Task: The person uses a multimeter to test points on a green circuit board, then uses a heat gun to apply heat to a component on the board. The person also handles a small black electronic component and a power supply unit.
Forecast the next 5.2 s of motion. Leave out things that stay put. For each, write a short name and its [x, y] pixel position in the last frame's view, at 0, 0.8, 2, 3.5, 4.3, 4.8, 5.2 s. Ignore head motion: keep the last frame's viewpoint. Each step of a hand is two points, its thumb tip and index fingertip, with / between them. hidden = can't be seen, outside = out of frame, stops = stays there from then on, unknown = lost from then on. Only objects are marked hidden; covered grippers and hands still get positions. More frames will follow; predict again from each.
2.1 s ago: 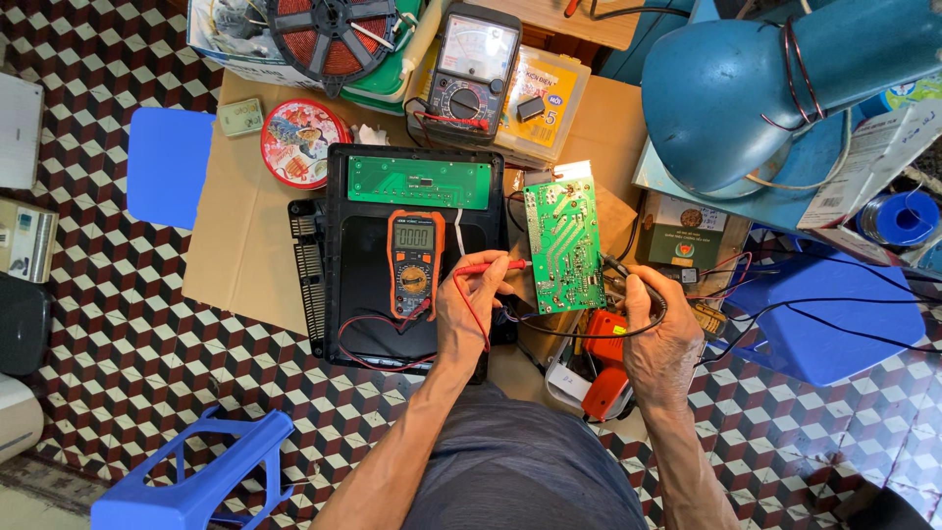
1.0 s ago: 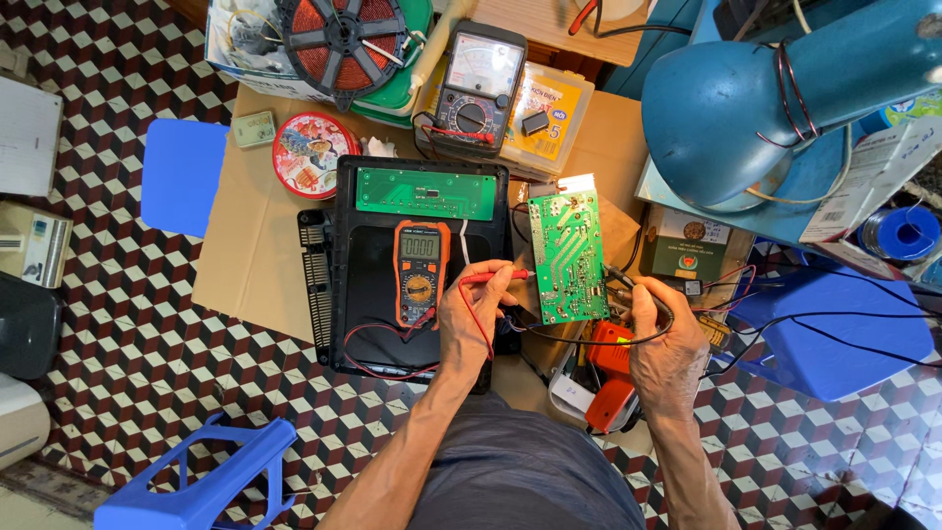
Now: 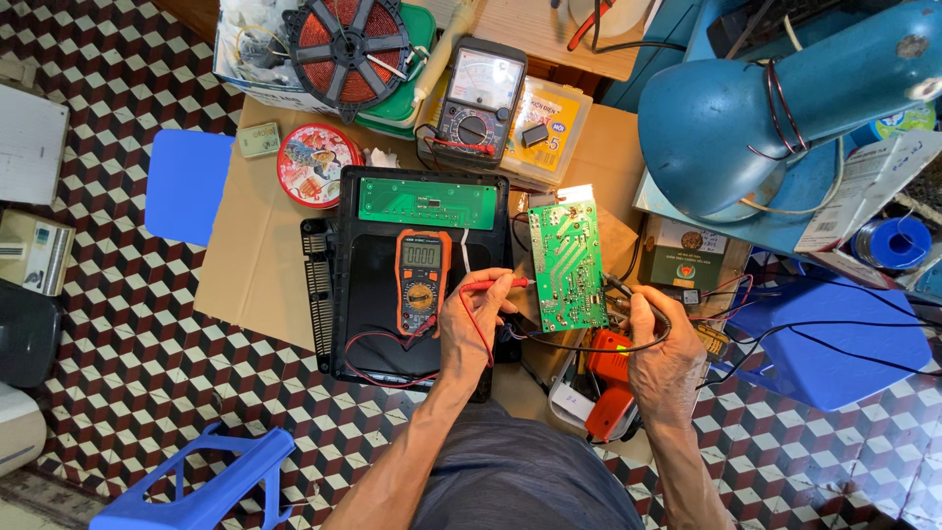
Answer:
red multimeter probe: [502, 283] [501, 283] [459, 267] hidden hidden hidden hidden
black multimeter probe: [624, 287] [623, 287] [511, 322] hidden hidden hidden hidden
left hand: [505, 281]/[509, 276] [506, 281]/[508, 277] [465, 293]/[482, 251] [726, 19]/outside [728, 19]/outside stops
right hand: [639, 301]/[636, 290] [638, 300]/[637, 288] [535, 350]/[516, 324] outside outside outside outside

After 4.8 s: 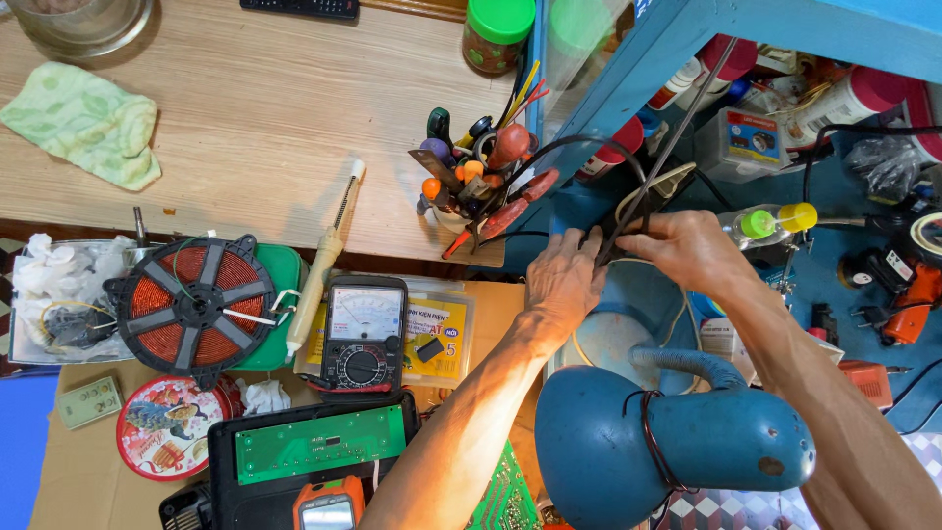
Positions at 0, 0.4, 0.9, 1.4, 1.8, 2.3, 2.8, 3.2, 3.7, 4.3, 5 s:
green power circuit board with heatsink: [508, 498] [508, 498] [508, 498] [508, 498] [508, 498] [508, 498] [508, 498] [473, 439] [479, 441] [497, 441] [497, 441]
small black box capacitor: [430, 350] [430, 350] [430, 350] [430, 350] [430, 350] [430, 350] [430, 350] [430, 350] [430, 350] [367, 443] outside
black power plug with cord: [630, 231] [618, 247] [664, 218] [624, 275] hidden hidden hidden hidden hidden hidden hidden
left hand: [602, 272]/[595, 230] [603, 272]/[595, 230] [603, 275]/[598, 229] [520, 307]/[510, 266] outside outside outside outside [346, 528]/[346, 511] [452, 298]/[454, 297] outside/[284, 529]
right hand: [625, 242]/[624, 231] [617, 261]/[635, 256] [662, 224]/[679, 221] [806, 448]/[827, 426] outside/[667, 525] outside outside [454, 485]/[523, 437] [459, 491]/[520, 446] outside [412, 504]/[410, 482]

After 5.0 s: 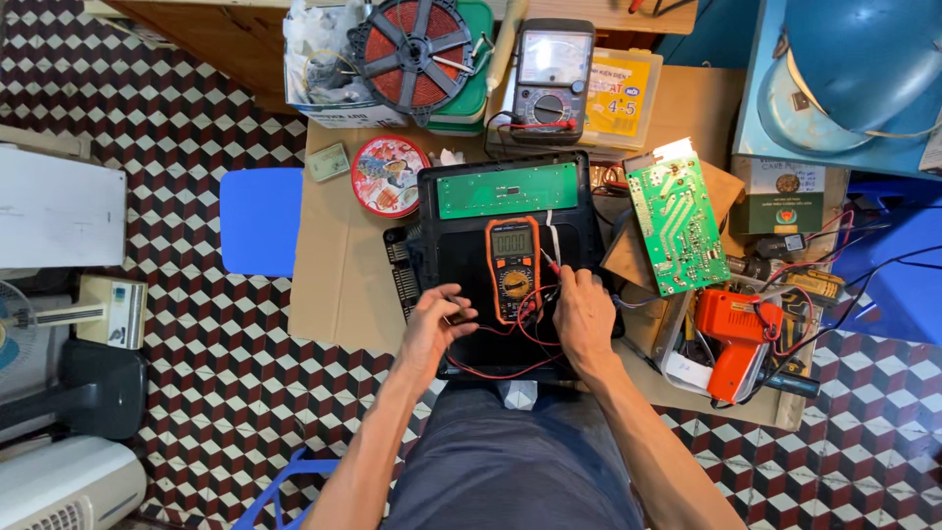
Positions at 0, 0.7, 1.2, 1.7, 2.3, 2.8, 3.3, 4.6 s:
red multimeter probe: [556, 269] [640, 413] [603, 335] [607, 345] [651, 376] [573, 340] [513, 350] [511, 339]
black multimeter probe: hidden [587, 323] [587, 321] [593, 339] [635, 366] [552, 330] [497, 335] [479, 325]
small black box capacitor: [455, 317] hidden hidden hidden hidden [475, 292] [463, 284] [448, 290]
orange digital multimeter: [514, 269] [516, 260] [513, 259] [514, 255] [510, 252] [476, 261] stops
left hand: [452, 298]/[459, 286] [521, 281]/[509, 281] [518, 274]/[507, 285] [517, 268]/[508, 280] [513, 266]/[507, 275] [452, 286]/[473, 278] [431, 279]/[459, 266] [442, 306]/[455, 275]
right hand: [566, 293]/[564, 273] [619, 410]/[610, 403] [597, 338]/[604, 319] [607, 358]/[613, 350] [638, 391]/[637, 391] [563, 358]/[556, 342] [505, 361]/[503, 341] [513, 351]/[505, 333]

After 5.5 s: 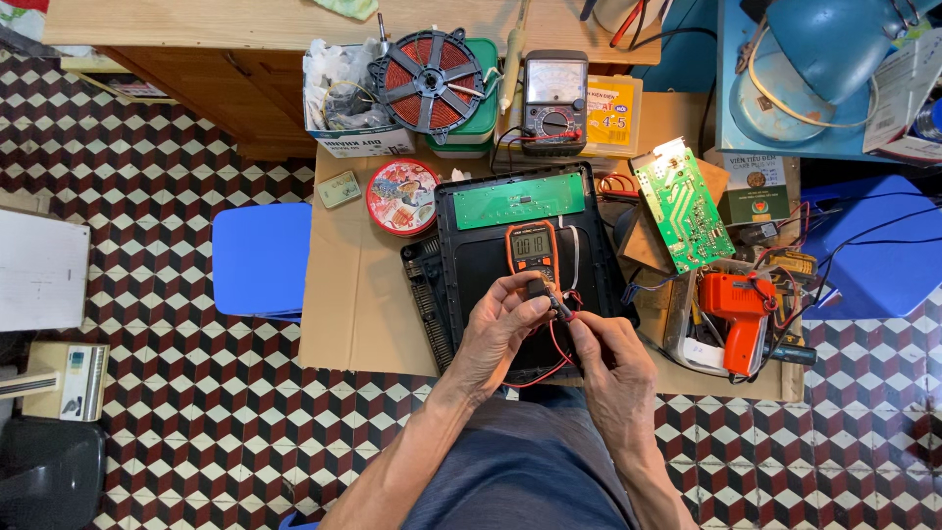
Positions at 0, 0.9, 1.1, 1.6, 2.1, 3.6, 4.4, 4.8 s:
red multimeter probe: [568, 318] [563, 323] [556, 319] [552, 322] stops
left hand: [538, 303]/[536, 275] [538, 310]/[536, 282] [535, 309]/[532, 283] [528, 314]/[525, 289] stops
right hand: [576, 328]/[571, 317] [571, 331]/[565, 315] [567, 334]/[562, 316] [561, 335]/[555, 321] stops

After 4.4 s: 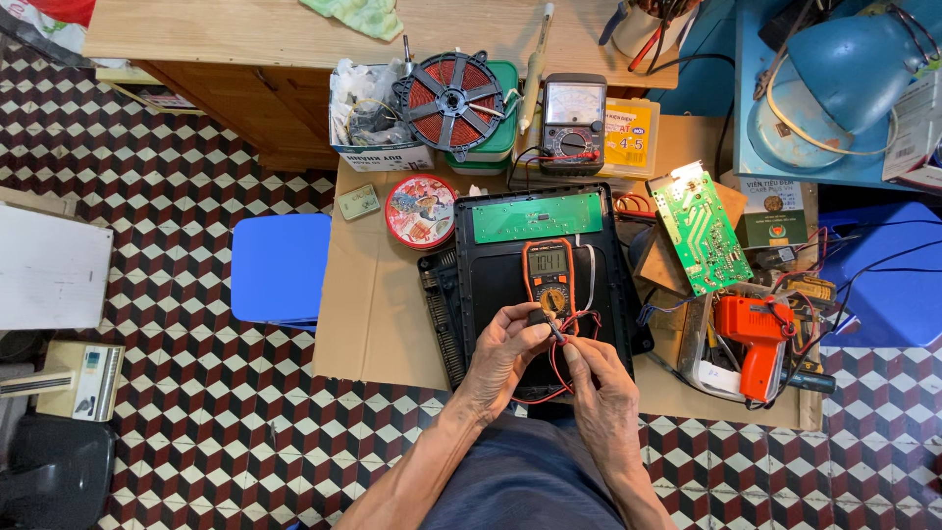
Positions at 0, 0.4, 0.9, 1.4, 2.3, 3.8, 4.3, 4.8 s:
red multimeter probe: [562, 342] [562, 342] [565, 342] [573, 344] hidden [652, 325] stops
black multimeter probe: [556, 336] [556, 337] [559, 336] [560, 339] hidden [646, 301] stops
green power circuit board with heatsink: [699, 230] [699, 230] [699, 230] [699, 230] [709, 232] [794, 249] [782, 257] [778, 261]
small black box capacitor: [537, 318] [537, 319] [540, 319] [576, 319] [644, 320] [808, 314] [797, 312] [796, 312]
left hand: [540, 330]/[536, 308] [540, 330]/[537, 307] [544, 330]/[539, 308] [519, 295]/[520, 284] [630, 315]/[637, 307] [813, 302]/[789, 295] [797, 298]/[773, 291] [793, 300]/[767, 296]
right hand: [570, 353]/[563, 338] [570, 353]/[562, 338] [573, 354]/[565, 339] [564, 353]/[564, 343] [688, 286]/[745, 244] [838, 300]/[774, 287] [830, 300]/[767, 288] [830, 300]/[755, 292]

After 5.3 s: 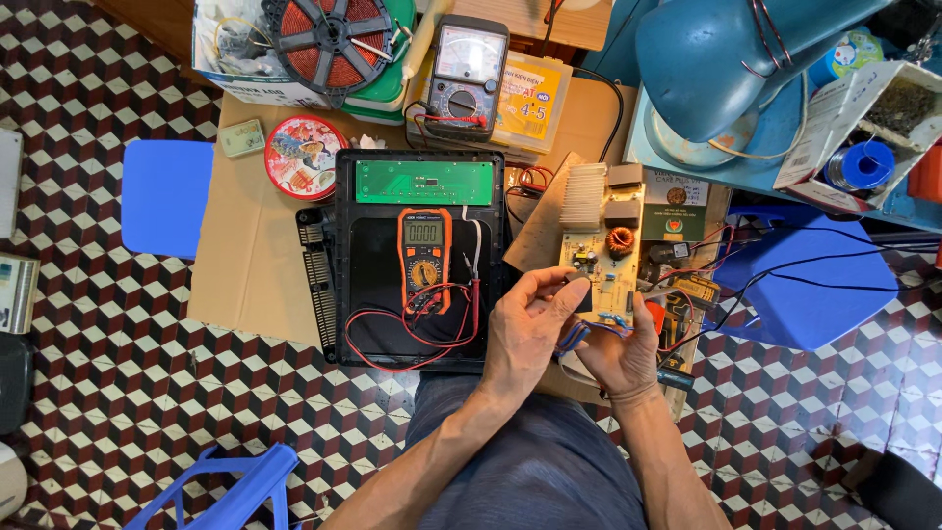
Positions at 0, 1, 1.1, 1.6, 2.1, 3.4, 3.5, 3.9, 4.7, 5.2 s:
green power circuit board with heatsink: [601, 247] [591, 248] [591, 248] [585, 247] [579, 245] [587, 222] [602, 231] [606, 209] [648, 197] [648, 197]
small black box capacitor: [580, 296] [577, 304] [577, 304] [575, 304] [574, 303] [525, 260] [517, 262] [520, 242] [519, 241] [529, 253]
left hand: [579, 287]/[576, 276] [574, 301]/[571, 286] [574, 302]/[570, 286] [569, 302]/[566, 289] [565, 304]/[562, 287] [520, 270]/[514, 258] [511, 264]/[506, 252] [516, 246]/[515, 231] [515, 241]/[515, 229] [523, 255]/[522, 241]
right hand: [641, 294]/[602, 274] [611, 308]/[586, 271] [611, 307]/[587, 270] [603, 307]/[585, 271] [598, 306]/[584, 269] [578, 286]/[602, 254] [574, 283]/[617, 248] [583, 269]/[637, 230] [604, 302]/[643, 295] [769, 278]/[772, 276]

